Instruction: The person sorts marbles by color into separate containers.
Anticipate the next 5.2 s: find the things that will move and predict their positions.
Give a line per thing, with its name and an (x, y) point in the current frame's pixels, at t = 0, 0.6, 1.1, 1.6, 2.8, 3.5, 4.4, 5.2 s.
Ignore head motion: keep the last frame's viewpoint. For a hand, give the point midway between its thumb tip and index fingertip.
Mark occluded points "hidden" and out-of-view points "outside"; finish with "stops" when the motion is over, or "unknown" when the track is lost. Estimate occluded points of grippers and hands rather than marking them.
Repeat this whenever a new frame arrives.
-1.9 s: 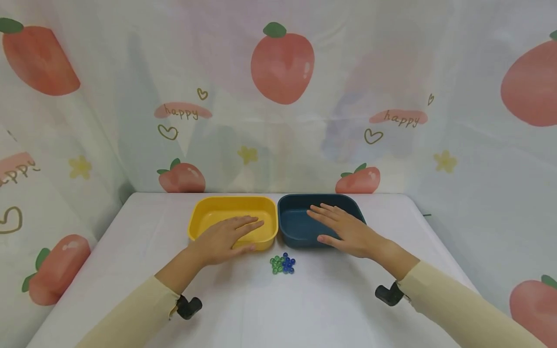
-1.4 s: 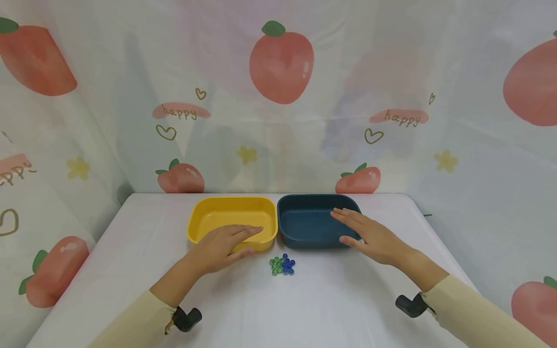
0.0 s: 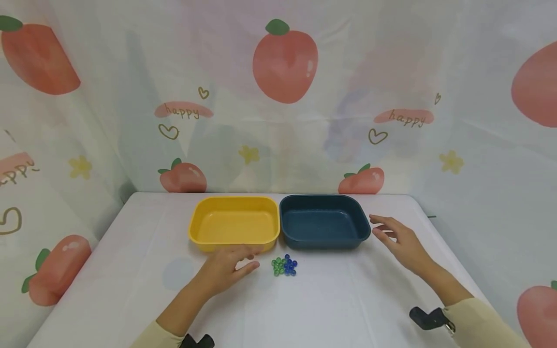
left hand: (271, 257) (273, 259) (274, 257) (275, 256) (281, 257) (283, 258) stops

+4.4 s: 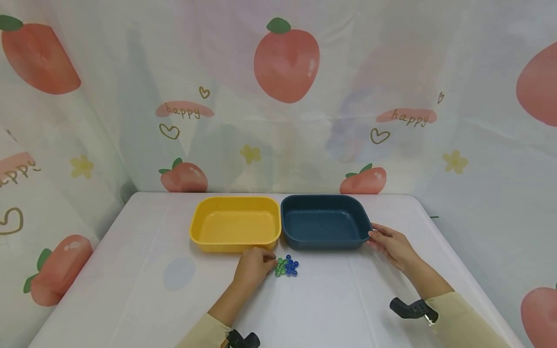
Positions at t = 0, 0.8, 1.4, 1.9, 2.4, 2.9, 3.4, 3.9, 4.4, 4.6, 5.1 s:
green glass marble: (275, 262) (275, 262) (274, 261) (273, 261) (273, 260) (276, 258) (278, 254) (280, 249) (281, 242) (282, 239) (285, 234)
left hand: (286, 262) (286, 261) (285, 261) (284, 260) (284, 259) (286, 257) (289, 254) (292, 248) (294, 239) (293, 235) (295, 229)

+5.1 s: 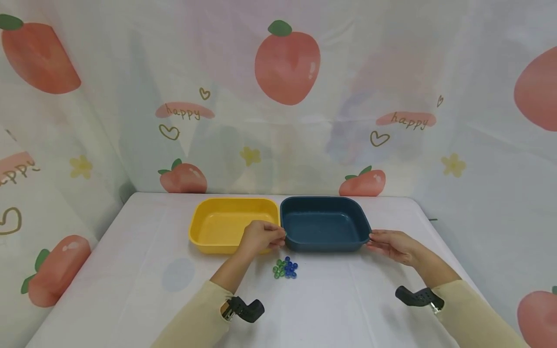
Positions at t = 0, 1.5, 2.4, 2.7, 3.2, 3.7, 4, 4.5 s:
green glass marble: (285, 236) (291, 232) (306, 221) (312, 217) stops
left hand: (294, 231) (298, 227) (284, 251) (281, 260) (284, 265) stops

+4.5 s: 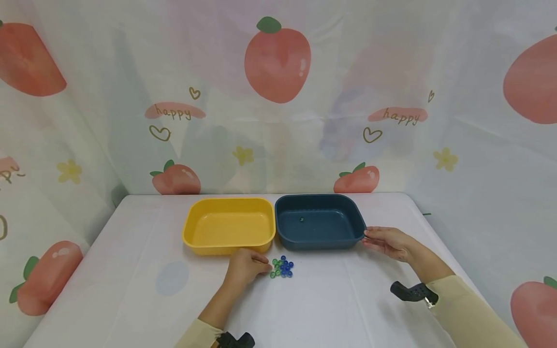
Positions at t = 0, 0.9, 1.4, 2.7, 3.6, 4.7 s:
green glass marble: (271, 267) (277, 259) (278, 246) (283, 227) (282, 227) (347, 225)
left hand: (280, 265) (286, 256) (287, 242) (291, 224) (291, 225) (280, 252)

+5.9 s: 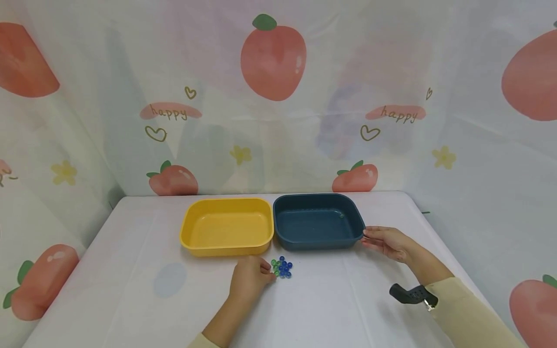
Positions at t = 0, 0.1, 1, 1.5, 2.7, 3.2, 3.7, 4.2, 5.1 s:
green glass marble: (272, 276) (273, 276) (269, 274) (270, 269) (279, 249) (283, 238) (283, 232) (286, 230) (318, 226)
left hand: (284, 275) (283, 275) (280, 271) (281, 267) (290, 246) (293, 237) stops

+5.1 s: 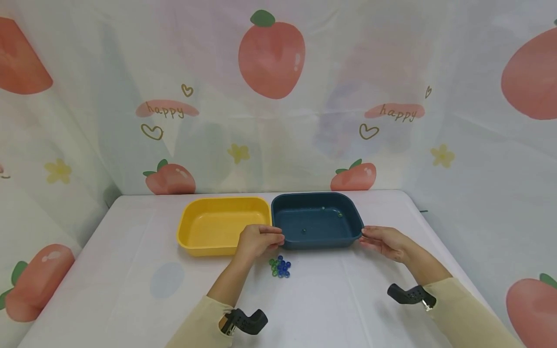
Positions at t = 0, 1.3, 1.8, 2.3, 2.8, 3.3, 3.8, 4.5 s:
green glass marble: (274, 273) (274, 273) (275, 273) (275, 273) (273, 272) (271, 270) (269, 267) (275, 252)
left hand: (292, 233) (279, 266) (284, 269) (285, 272) (284, 271) (283, 269) (280, 265) (285, 248)

